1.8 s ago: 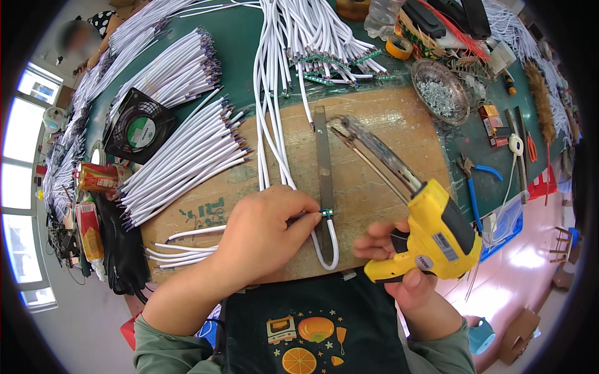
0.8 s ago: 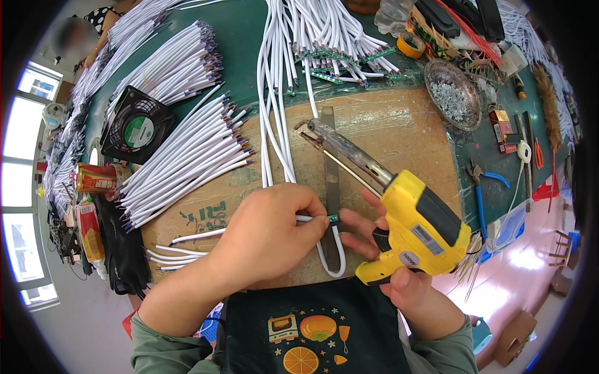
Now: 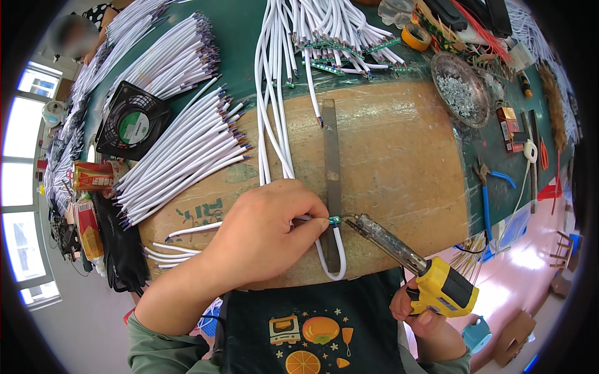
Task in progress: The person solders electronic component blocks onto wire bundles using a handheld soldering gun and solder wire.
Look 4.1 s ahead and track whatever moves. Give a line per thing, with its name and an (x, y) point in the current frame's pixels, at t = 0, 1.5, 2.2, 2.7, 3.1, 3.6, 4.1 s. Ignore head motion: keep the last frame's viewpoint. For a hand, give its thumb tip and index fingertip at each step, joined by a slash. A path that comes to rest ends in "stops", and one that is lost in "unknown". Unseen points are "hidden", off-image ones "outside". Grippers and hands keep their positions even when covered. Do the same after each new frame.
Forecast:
yellow soldering gun: (436, 279) (438, 276) (444, 268) (450, 253) (509, 255) (457, 233) (455, 207)
long white cable with green circuit board: (334, 221) (336, 221) (336, 225) (146, 282) (249, 286) (276, 309) (288, 270)
left hand: (321, 224)/(319, 220) (323, 223)/(318, 219) (320, 226)/(318, 222) (145, 288)/(120, 169) (263, 280)/(258, 232) (254, 222)/(282, 169) (242, 44)/(261, 38)
right hand: (426, 322)/(409, 279) (428, 316)/(409, 280) (436, 311)/(414, 272) (432, 304)/(417, 247) (482, 294)/(485, 236) (416, 276)/(427, 218) (420, 255)/(427, 193)

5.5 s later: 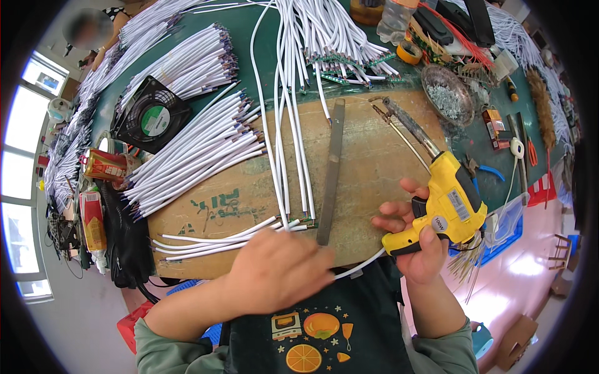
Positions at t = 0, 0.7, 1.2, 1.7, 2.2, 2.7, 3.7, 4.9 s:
yellow soldering gun: (449, 189) (450, 192) (427, 187) (430, 191) (425, 194) (403, 212) (406, 203) (360, 200)
long white cable with green circuit board: (309, 271) (321, 236) (315, 235) (321, 222) stops
short white wire: hidden hidden hidden hidden hidden (281, 261) (263, 253) (228, 262)
left hand: (319, 274)/(329, 256) (314, 252)/(321, 232) (307, 241)/(313, 218) (302, 210)/(301, 185) (228, 148)/(227, 139) (315, 260)/(315, 250) (300, 242)/(296, 234) (313, 235)/(313, 226)
right hand: (428, 229)/(417, 185) (431, 242)/(416, 190) (409, 233)/(392, 186) (411, 237)/(394, 189) (404, 246)/(387, 192) (354, 257)/(356, 227) (357, 249)/(368, 200) (340, 254)/(340, 214)

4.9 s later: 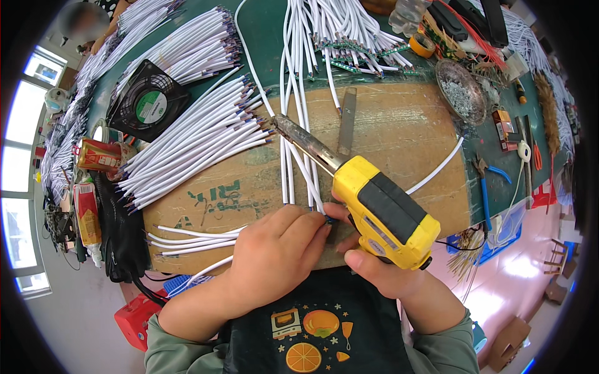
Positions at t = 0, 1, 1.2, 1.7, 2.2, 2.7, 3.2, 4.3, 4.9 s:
yellow soldering gun: (373, 196) (376, 204) (376, 203) (382, 203) (388, 202) (423, 285) (418, 290) (416, 287) (421, 289)
long white cable with green circuit board: (328, 218) (315, 215) (316, 215) (316, 218) (320, 217) (328, 220) stops
left hand: (320, 232)/(320, 222) (303, 230)/(303, 220) (298, 227)/(304, 219) (307, 233)/(306, 222) (309, 229)/(307, 220) (320, 235)/(319, 222) stops
right hand: (349, 253)/(351, 211) (349, 262)/(347, 198) (350, 261)/(348, 197) unknown

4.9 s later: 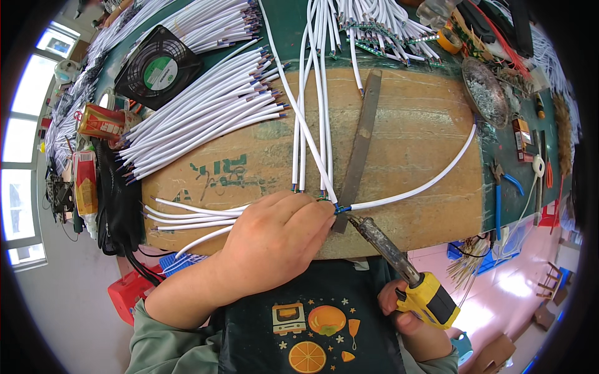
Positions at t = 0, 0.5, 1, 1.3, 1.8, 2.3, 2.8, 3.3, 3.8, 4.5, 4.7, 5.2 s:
yellow soldering gun: (425, 292) (426, 291) (421, 290) (421, 287) (421, 287) (427, 287) (435, 286) (447, 282) (468, 277) (480, 281) (440, 219) (417, 198)
long white cable with green circuit board: (339, 208) (339, 209) (342, 209) (343, 209) (343, 209) (343, 209) (343, 210) (340, 207) (333, 186) (356, 261) (348, 223) (340, 211)
short white wire: (224, 231) (217, 231) (215, 232) (215, 231) (213, 230) (211, 229) (212, 230) (212, 231) (179, 251) (321, 257) (304, 228) (297, 215)
left hand: (325, 220)/(327, 212) (325, 225)/(323, 218) stops

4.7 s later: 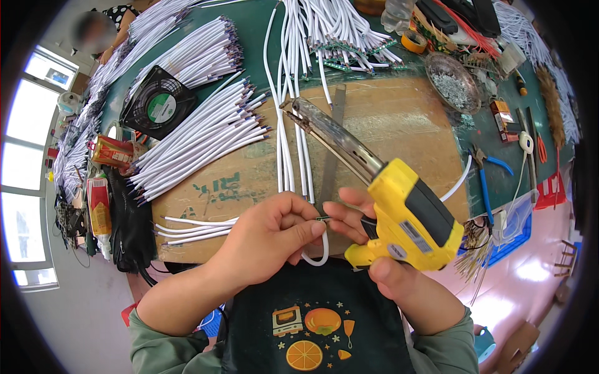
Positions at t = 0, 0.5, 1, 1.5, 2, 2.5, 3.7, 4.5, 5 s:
yellow soldering gun: (402, 204) (382, 189) (394, 205) (418, 284) (414, 284) (413, 280) hidden (517, 251) (505, 206)
long white cable with green circuit board: (324, 219) (318, 210) (319, 211) (321, 213) (321, 212) (321, 212) (321, 213) (38, 187) (56, 292)
short white wire: (290, 229) (284, 219) (286, 217) (286, 217) (288, 219) (287, 219) (287, 219) hidden hidden
left hand: (320, 225)/(314, 226) (307, 219)/(304, 213) (309, 219)/(303, 216) (312, 221)/(309, 218) stops
right hand: (382, 272)/(362, 194) (365, 248)/(351, 189) (369, 273)/(359, 202) (392, 316)/(389, 294) stops

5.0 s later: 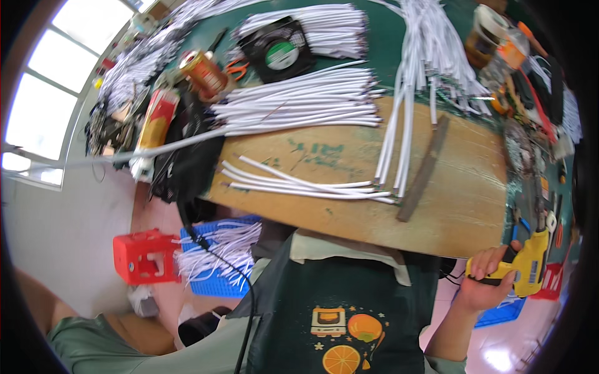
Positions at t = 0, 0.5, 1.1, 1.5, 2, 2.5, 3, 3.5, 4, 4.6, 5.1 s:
yellow soldering gun: (531, 254) (541, 246) (549, 273) (534, 241) (514, 222) (513, 227) (504, 237) (476, 243) (492, 234) (478, 214) (478, 254)
long white cable with green circuit board: (65, 186) (59, 219) (253, 233) hidden hidden hidden hidden hidden hidden hidden hidden
long white cable with green circuit board: (397, 199) (397, 199) (397, 199) (397, 199) (397, 199) (394, 203) (368, 290) (422, 222) (407, 210) stops
right hand: (515, 276)/(514, 238) (525, 265)/(524, 225) (536, 284)/(539, 242) (520, 260)/(518, 225) (502, 246)/(494, 215) (498, 251)/(489, 216) (477, 265)/(476, 222) (442, 286)/(446, 232) (459, 274)/(466, 221) (449, 255)/(448, 200) (450, 292)/(452, 241)

